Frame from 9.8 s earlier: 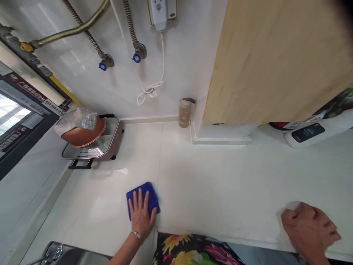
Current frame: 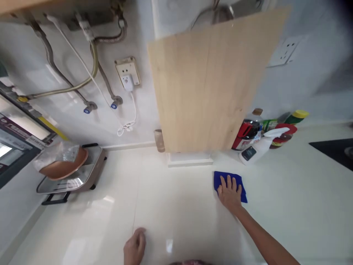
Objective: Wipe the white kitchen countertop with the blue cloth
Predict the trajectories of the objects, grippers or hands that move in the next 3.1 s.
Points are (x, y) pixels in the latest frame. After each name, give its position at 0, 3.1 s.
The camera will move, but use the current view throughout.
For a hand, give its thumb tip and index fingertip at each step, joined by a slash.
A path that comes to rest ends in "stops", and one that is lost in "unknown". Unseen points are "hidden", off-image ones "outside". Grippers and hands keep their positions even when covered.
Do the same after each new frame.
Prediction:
blue cloth: (229, 186) (162, 200)
left hand: (143, 236)/(146, 234) (154, 213)/(160, 213)
right hand: (221, 189)/(222, 178) (172, 199)/(173, 187)

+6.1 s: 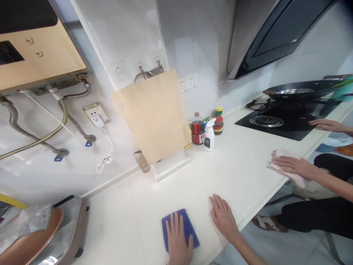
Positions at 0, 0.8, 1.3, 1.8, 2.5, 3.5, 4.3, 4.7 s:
blue cloth: (179, 230) (133, 230) (131, 205) (132, 183) (135, 194) (155, 220) (139, 189) (135, 181)
left hand: (185, 235)/(181, 216) (142, 226)/(134, 217) (143, 202)/(134, 195) (140, 182)/(135, 176) (143, 192)/(138, 184) (163, 218)/(156, 208) (146, 186)/(141, 180) (141, 177)/(137, 173)
right hand: (214, 210)/(210, 198) (225, 199)/(225, 189) stops

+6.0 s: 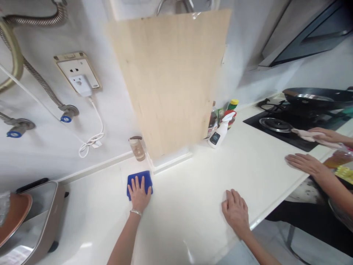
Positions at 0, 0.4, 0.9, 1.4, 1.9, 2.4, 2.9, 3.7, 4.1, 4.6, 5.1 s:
blue cloth: (140, 185) (157, 217) (165, 262) (161, 255) (144, 196) (140, 175) (144, 187) (135, 219) (129, 186) (126, 168) (126, 175)
left hand: (149, 188)/(143, 178) (167, 223)/(161, 206) outside/(167, 245) (172, 255)/(161, 239) (155, 196)/(146, 187) (149, 176)/(143, 168) (153, 190)/(146, 180) (144, 221)/(137, 208) (138, 184)/(130, 178) (135, 166)/(127, 162) (135, 174)/(127, 169)

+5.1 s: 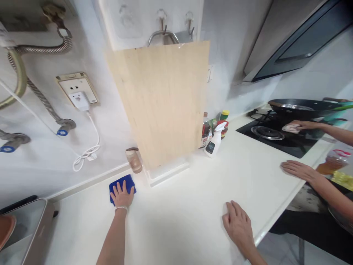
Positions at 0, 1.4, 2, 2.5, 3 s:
blue cloth: (122, 189) outside (69, 235) (75, 208) (78, 207)
left hand: (132, 188)/(123, 182) outside/(98, 259) (82, 233)/(74, 224) (85, 206)/(79, 201) (91, 203)/(81, 199)

